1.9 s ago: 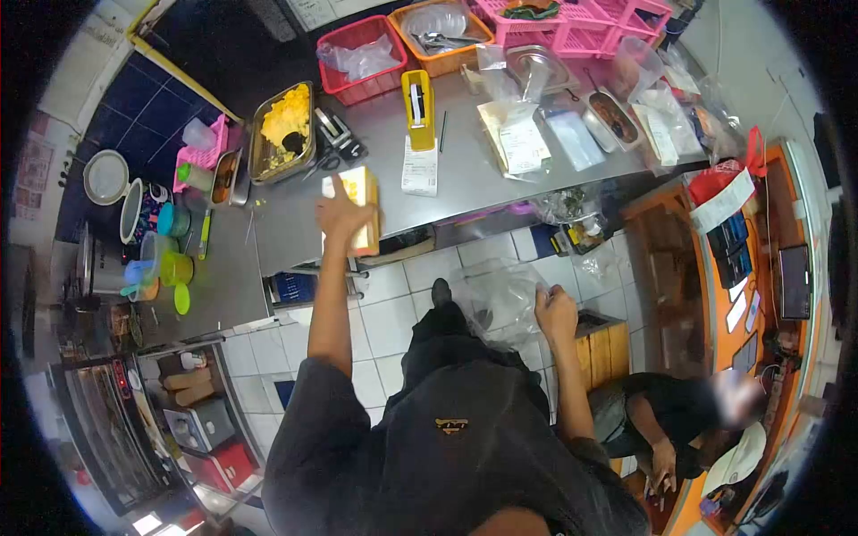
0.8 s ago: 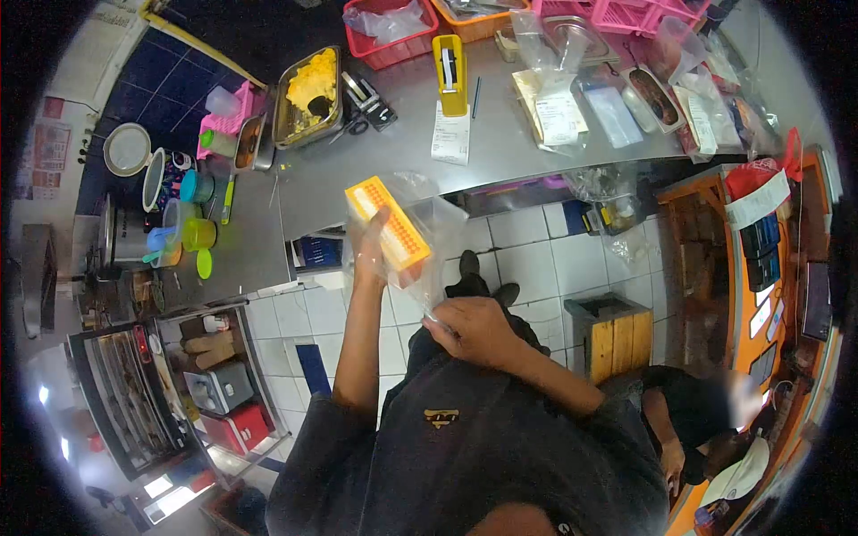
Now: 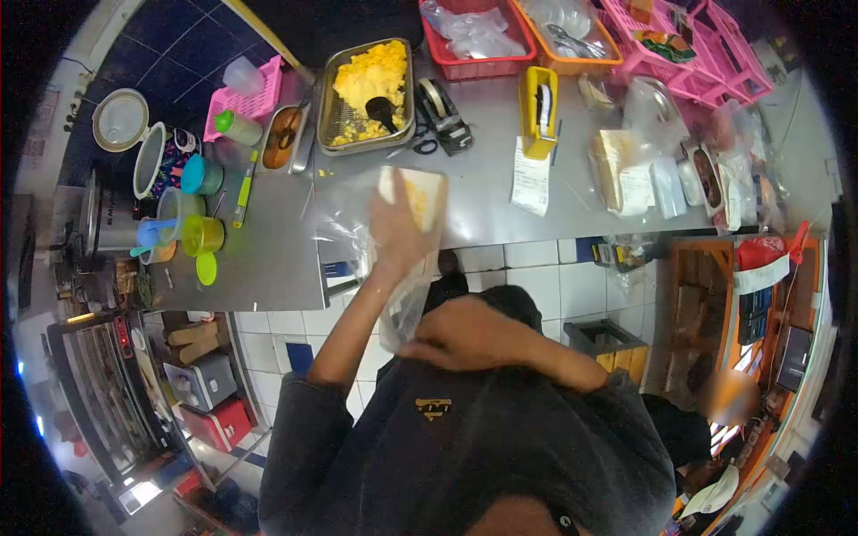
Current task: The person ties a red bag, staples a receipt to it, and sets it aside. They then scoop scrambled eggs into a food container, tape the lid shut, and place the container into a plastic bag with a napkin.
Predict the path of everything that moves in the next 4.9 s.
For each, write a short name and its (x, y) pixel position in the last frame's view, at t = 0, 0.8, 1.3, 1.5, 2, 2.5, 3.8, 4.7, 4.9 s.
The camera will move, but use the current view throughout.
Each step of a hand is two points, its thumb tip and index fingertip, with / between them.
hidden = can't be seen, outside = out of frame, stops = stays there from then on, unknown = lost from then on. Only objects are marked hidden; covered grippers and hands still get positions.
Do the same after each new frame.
yellow and white food box: (413, 208) (431, 212) (440, 209) stops
clear plastic carrier bag: (389, 255) (421, 252) (449, 236) (444, 226) (444, 226) (444, 226) (444, 226) (443, 200) (454, 203)
small plastic napkin packet: hidden hidden hidden hidden (463, 41) (475, 21) (522, 30) (425, 84) (441, 103)
left hand: (440, 215)/(392, 168) (448, 226)/(472, 186) (353, 176)/(357, 163) (401, 101)/(410, 85) (416, 44)/(416, 39) (456, 17)/(453, 11) (495, 32)/(492, 22) (403, 113)/(422, 99) (402, 147)/(431, 128)
right hand: (414, 348)/(425, 332) (442, 221)/(447, 221) (535, 167)/(530, 156) (512, 55)/(512, 57) (470, 40)/(474, 38) (488, 18)/(490, 22) (572, 13)/(565, 13) (503, 122)/(502, 124) (522, 147)/(511, 155)

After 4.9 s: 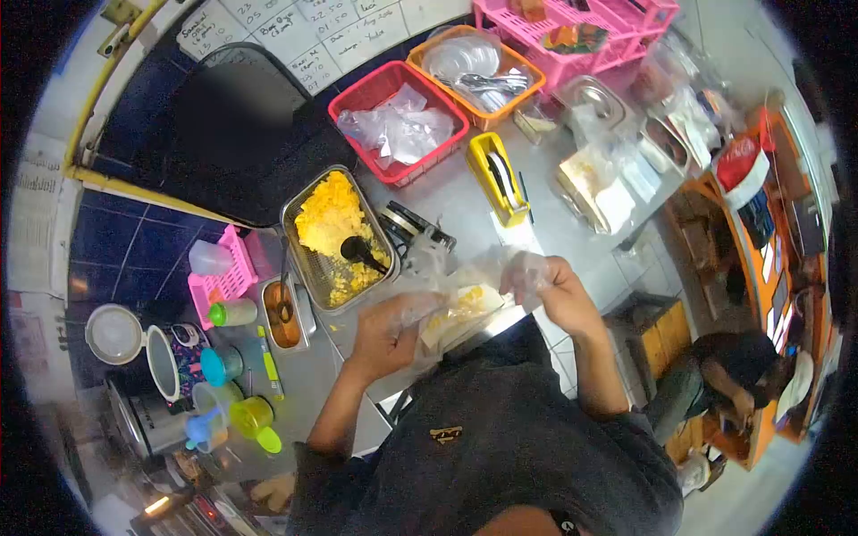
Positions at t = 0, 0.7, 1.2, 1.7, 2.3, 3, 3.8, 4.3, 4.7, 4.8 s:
yellow and white food box: (463, 311) (463, 311) (463, 311) (463, 311) (461, 322) (459, 333) (471, 322) (479, 333) (499, 335) (497, 328)
clear plastic carrier bag: (465, 306) (472, 296) (452, 316) (482, 321) (499, 324) (487, 322) (493, 311) (535, 291) (568, 289) (558, 290)
left hand: (412, 321)/(430, 295) (527, 326)/(532, 321) (539, 335)/(544, 327) (458, 371)/(448, 348) (465, 387)/(460, 364) (481, 357)/(465, 321) (442, 348)/(430, 323) (438, 323)/(469, 321) (461, 329)/(447, 303) (438, 298)/(472, 290)
right hand: (517, 275)/(510, 287) (505, 382)/(505, 368) (536, 388)/(527, 372) (535, 352)/(521, 338) (480, 396)/(475, 359) (461, 337)/(459, 321) (453, 326)/(451, 304) (473, 310)/(485, 313) (498, 293)/(505, 333) (486, 297)/(496, 336)

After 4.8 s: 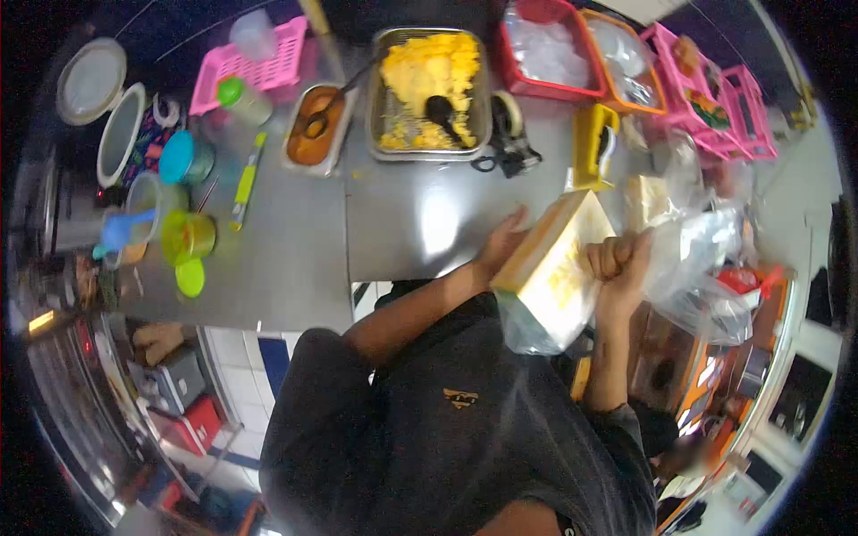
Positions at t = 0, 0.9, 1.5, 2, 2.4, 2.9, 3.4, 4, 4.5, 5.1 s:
yellow and white food box: (556, 265) (497, 244) (491, 246) (488, 248) (492, 246) (506, 237) stops
clear plastic carrier bag: (617, 265) (518, 237) (499, 225) (501, 224) (496, 216) (500, 218) (501, 207) (495, 203) stops
left hand: (527, 204)/(555, 218) (341, 184)/(338, 179) (471, 212)/(473, 200) (471, 214)/(470, 210) (494, 245)/(495, 236) (495, 236)/(495, 237) (505, 249)/(504, 245) (501, 245)/(494, 245) (505, 248)/(496, 248) (505, 247)/(506, 241)
right hand: (650, 223)/(623, 264) (511, 213)/(512, 215) (482, 218)/(483, 202) (485, 221)/(500, 196) (491, 218)/(496, 196) (515, 236)/(518, 239) (513, 240)/(513, 239) (512, 240)/(508, 237) (512, 243)/(508, 237) (518, 246)/(517, 245)

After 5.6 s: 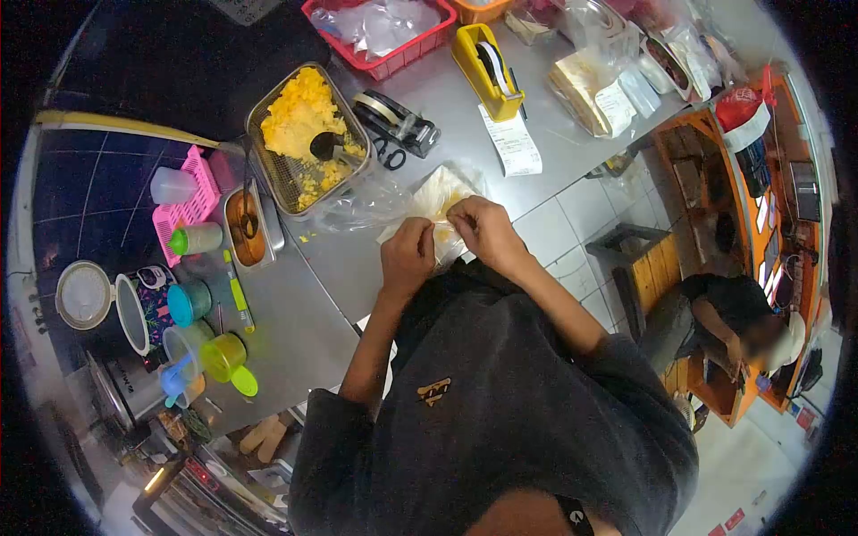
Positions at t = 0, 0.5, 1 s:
right hand: (456, 218)/(455, 212) (440, 225)/(438, 220) (438, 219)/(441, 215)

